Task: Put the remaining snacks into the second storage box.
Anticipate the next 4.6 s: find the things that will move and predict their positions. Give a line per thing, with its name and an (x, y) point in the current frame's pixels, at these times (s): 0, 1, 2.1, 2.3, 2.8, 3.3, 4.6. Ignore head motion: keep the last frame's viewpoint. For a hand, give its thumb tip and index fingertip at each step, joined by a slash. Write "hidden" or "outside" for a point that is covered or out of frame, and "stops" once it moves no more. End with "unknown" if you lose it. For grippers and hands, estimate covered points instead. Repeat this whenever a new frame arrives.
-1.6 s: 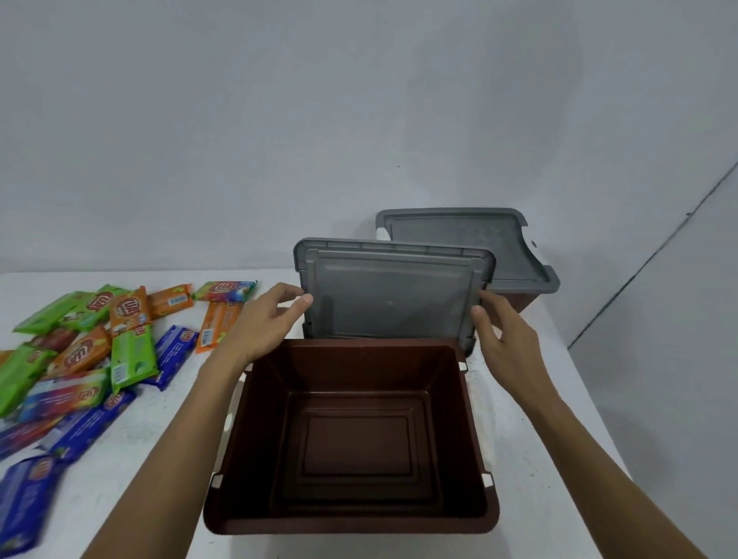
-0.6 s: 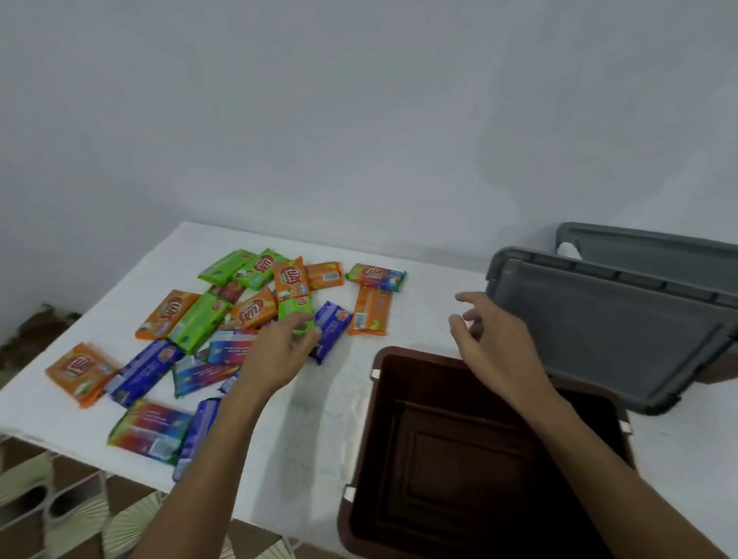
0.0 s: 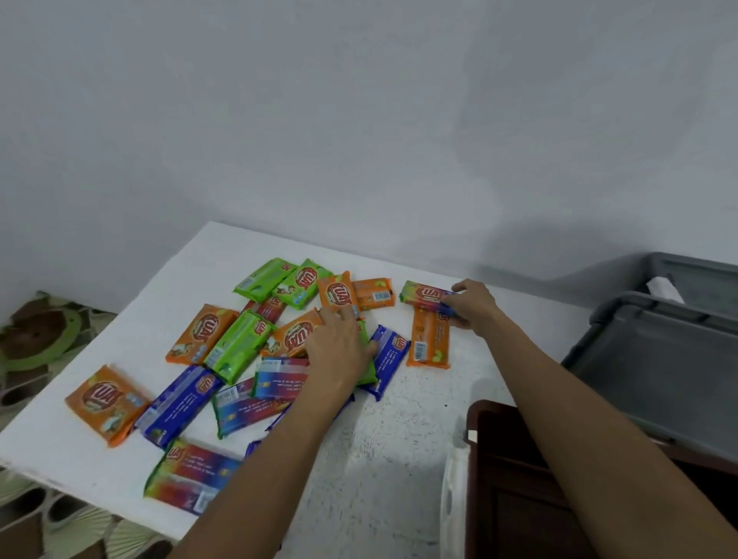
rainbow snack packet: (429, 297) (632, 491) (508, 485) stops
green snack packet: (364, 355) (507, 385) (597, 463) (636, 512) (594, 511) (603, 515) (603, 515)
orange snack packet: (430, 337) (430, 337) (430, 337) (430, 337) (430, 337) (430, 337) (621, 406)
blue snack packet: (385, 360) (385, 360) (385, 360) (385, 360) (385, 360) (385, 360) (471, 354)
left hand: (378, 338)/(342, 311) (491, 400)/(471, 361) (581, 493)/(563, 429) (537, 447)/(528, 392) (485, 432)/(499, 401) (418, 381)/(419, 359) (470, 365)/(454, 316)
right hand: (439, 293)/(450, 289) (675, 495)/(649, 450) (637, 483)/(614, 440) (673, 518)/(655, 488) (634, 523)/(610, 487) (551, 374)/(544, 357) (664, 408)/(643, 375)

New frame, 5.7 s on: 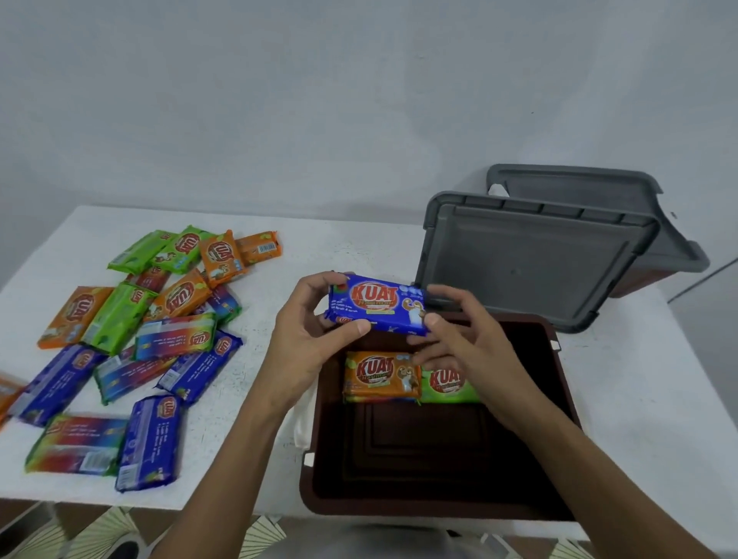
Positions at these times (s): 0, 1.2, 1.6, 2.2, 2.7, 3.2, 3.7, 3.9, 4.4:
blue snack packet: (377, 304) (445, 385) stops
orange snack packet: (221, 257) (221, 257) (221, 257) (232, 253) (329, 255) (392, 360) (380, 370) stops
orange snack packet: (180, 296) (180, 296) (180, 296) (184, 288) (232, 269) (332, 311) (339, 316) (371, 319) (466, 363)
left hand: (364, 322)/(347, 281) (319, 333)/(323, 309) (179, 302)/(174, 281) (195, 293)/(196, 255) (203, 242)/(203, 221) (298, 293)/(302, 278) (305, 297)/(306, 280) (334, 302)/(336, 283) (334, 335)/(346, 317)
right hand: (427, 319)/(423, 296) (402, 320)/(406, 307) (222, 262)/(235, 253) (232, 248)/(236, 240) (348, 246)/(336, 234) (418, 359)/(399, 341) (400, 350)/(395, 333) (397, 332)/(398, 296) (488, 360)/(478, 346)

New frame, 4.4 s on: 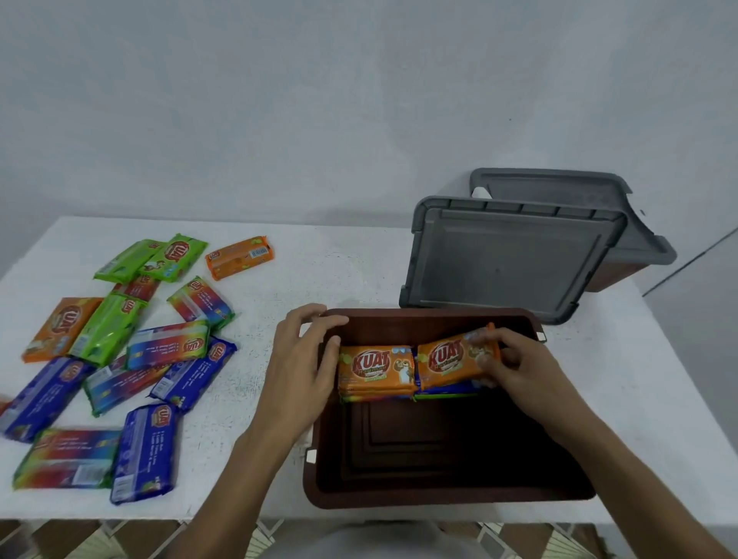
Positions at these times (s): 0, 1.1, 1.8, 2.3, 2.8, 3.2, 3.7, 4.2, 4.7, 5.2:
orange snack packet: (458, 358) (450, 373) (450, 373) (450, 373) (450, 373) (450, 373) (450, 373) hidden hidden hidden
orange snack packet: (240, 257) (227, 254) (237, 244) (372, 269) (375, 365) stops
rainbow snack packet: (168, 343) (177, 342) (175, 323) (263, 284) (325, 318) (345, 325) (466, 350) (448, 365) stops
blue snack packet: (193, 372) (193, 372) (193, 372) (193, 372) (193, 372) (193, 372) (193, 372) (193, 372) (193, 372) (182, 386)
left hand: (331, 334)/(342, 317) (180, 364)/(178, 317) (175, 346)/(157, 309) (292, 317)/(230, 231) (347, 347)/(301, 282) (372, 356)/(322, 290) (357, 346)/(349, 310) (334, 343)/(333, 317) (178, 414)/(141, 394) (181, 425)/(129, 398)
right hand: (478, 354)/(469, 340) (255, 266)/(236, 244) (248, 235)/(246, 232) (394, 266)/(391, 247) (393, 364)/(378, 351) (399, 321)/(393, 308) (489, 341)/(478, 323) (459, 362)/(461, 333) (242, 365)/(219, 332) (203, 393)/(155, 364)

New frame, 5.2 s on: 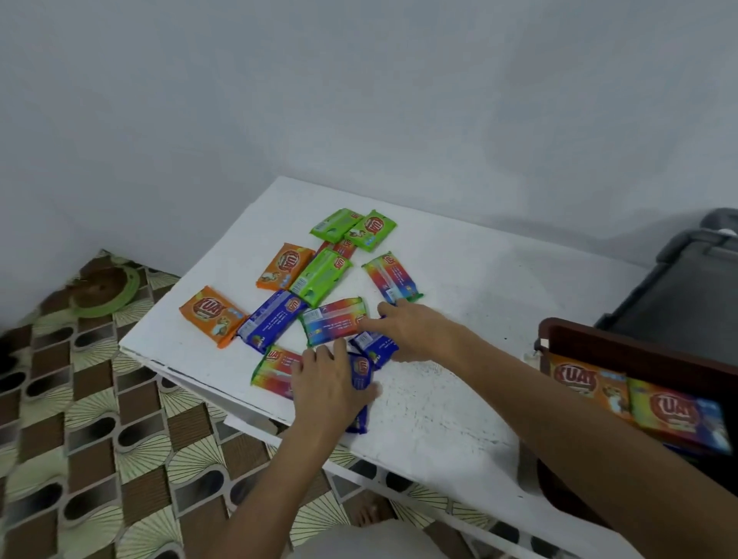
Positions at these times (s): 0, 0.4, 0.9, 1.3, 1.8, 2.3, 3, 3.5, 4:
blue snack packet: (376, 345) (441, 310) (674, 362) (610, 382) (596, 382) stops
blue snack packet: (359, 390) (366, 367) (542, 335) (577, 353) (589, 353) (732, 398) (670, 405) (678, 404) (678, 404)
rainbow snack packet: (280, 371) (280, 371) (280, 371) (280, 371) (280, 371) (280, 371) (280, 371) (280, 371) (296, 380)
left hand: (381, 378)/(340, 341) (385, 364)/(359, 314) (528, 354)/(520, 292) (569, 371)/(546, 310) (594, 374)/(570, 307) (573, 369)/(570, 328) (566, 386)/(567, 352) (320, 390)/(326, 353) (301, 394)/(311, 346)
right hand: (392, 356)/(358, 318) (434, 340)/(431, 286) (684, 389)/(707, 331) (628, 407)/(638, 361) (664, 381)/(657, 342) outside (706, 401)/(732, 357) (402, 324)/(390, 294) (332, 341)/(316, 302)

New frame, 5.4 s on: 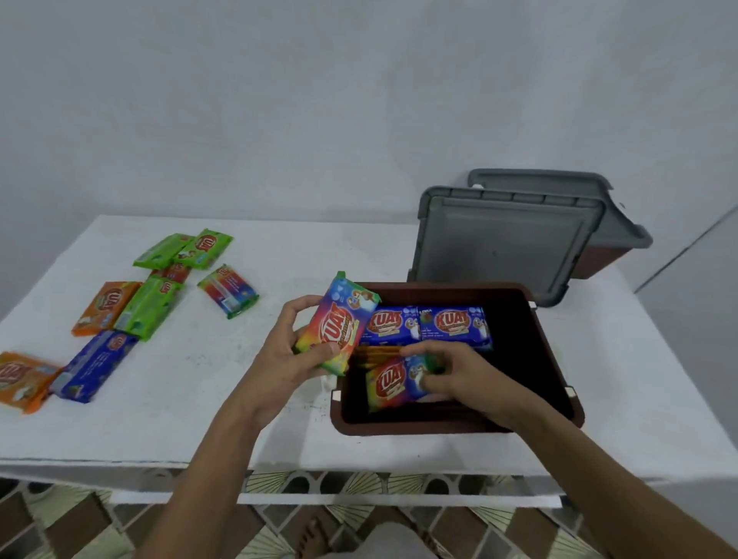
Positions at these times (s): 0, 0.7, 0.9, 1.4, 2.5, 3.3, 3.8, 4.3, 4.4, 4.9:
rainbow snack packet: (338, 323) (360, 331) (389, 337) (393, 380) hidden (391, 384) stops
rainbow snack packet: (228, 290) (228, 290) (228, 290) (228, 290) (220, 285) (305, 266) (475, 361) (454, 383) (455, 385) (472, 387)
green snack packet: (149, 305) (149, 305) (149, 305) (149, 305) (152, 300) (205, 272) (378, 310) (392, 325) (394, 325) (452, 344)
left hand: (340, 346)/(327, 301) (349, 339)/(347, 294) (371, 336)/(370, 286) (346, 340)/(351, 316) (151, 326)/(137, 302) (225, 278)/(190, 242) (386, 329)/(363, 286) (401, 343)/(378, 292) (401, 344)/(380, 292) (438, 361)/(424, 304)
right hand: (416, 384)/(398, 356) (417, 340)/(409, 331) (419, 341)/(405, 308) (412, 385)/(400, 365) (215, 307)/(201, 290) (314, 266)/(303, 242) (489, 354)/(476, 335) (470, 387)/(459, 369) (470, 388)/(454, 363) (479, 349)/(466, 322)

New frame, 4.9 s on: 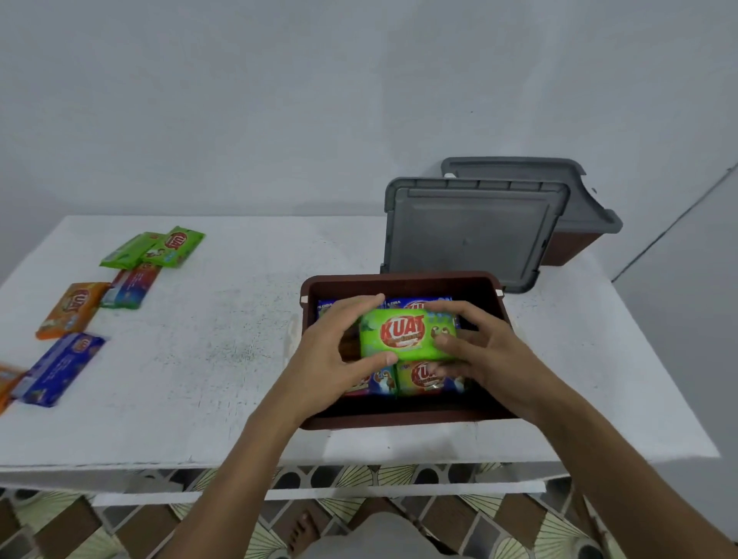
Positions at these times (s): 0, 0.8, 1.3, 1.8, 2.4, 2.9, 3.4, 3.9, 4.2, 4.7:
green snack packet: (408, 334) (425, 373) stops
green snack packet: (133, 250) (133, 250) (133, 250) (123, 246) (163, 248) (214, 251) (371, 349) (357, 370) stops
blue snack packet: (58, 369) (58, 369) (58, 369) (79, 352) (76, 351) (139, 296) (304, 296) (316, 305) (360, 315) (429, 362)
left hand: (394, 353)/(383, 295) (328, 340)/(328, 316) (152, 357)/(158, 342) (87, 361)/(63, 339) (83, 354)/(53, 320) (142, 307)/(113, 272) (293, 314)/(278, 282) (309, 322)/(293, 289) (345, 336)/(336, 298) (322, 332)/(325, 312)
right hand: (436, 339)/(424, 312) (436, 356)/(437, 342) (246, 294)/(238, 280) (127, 279)/(103, 253) (124, 255)/(98, 242) (232, 241)/(220, 223) (399, 352)/(382, 324) (380, 357)/(376, 346) (390, 321)/(382, 294) (449, 358)/(440, 340)

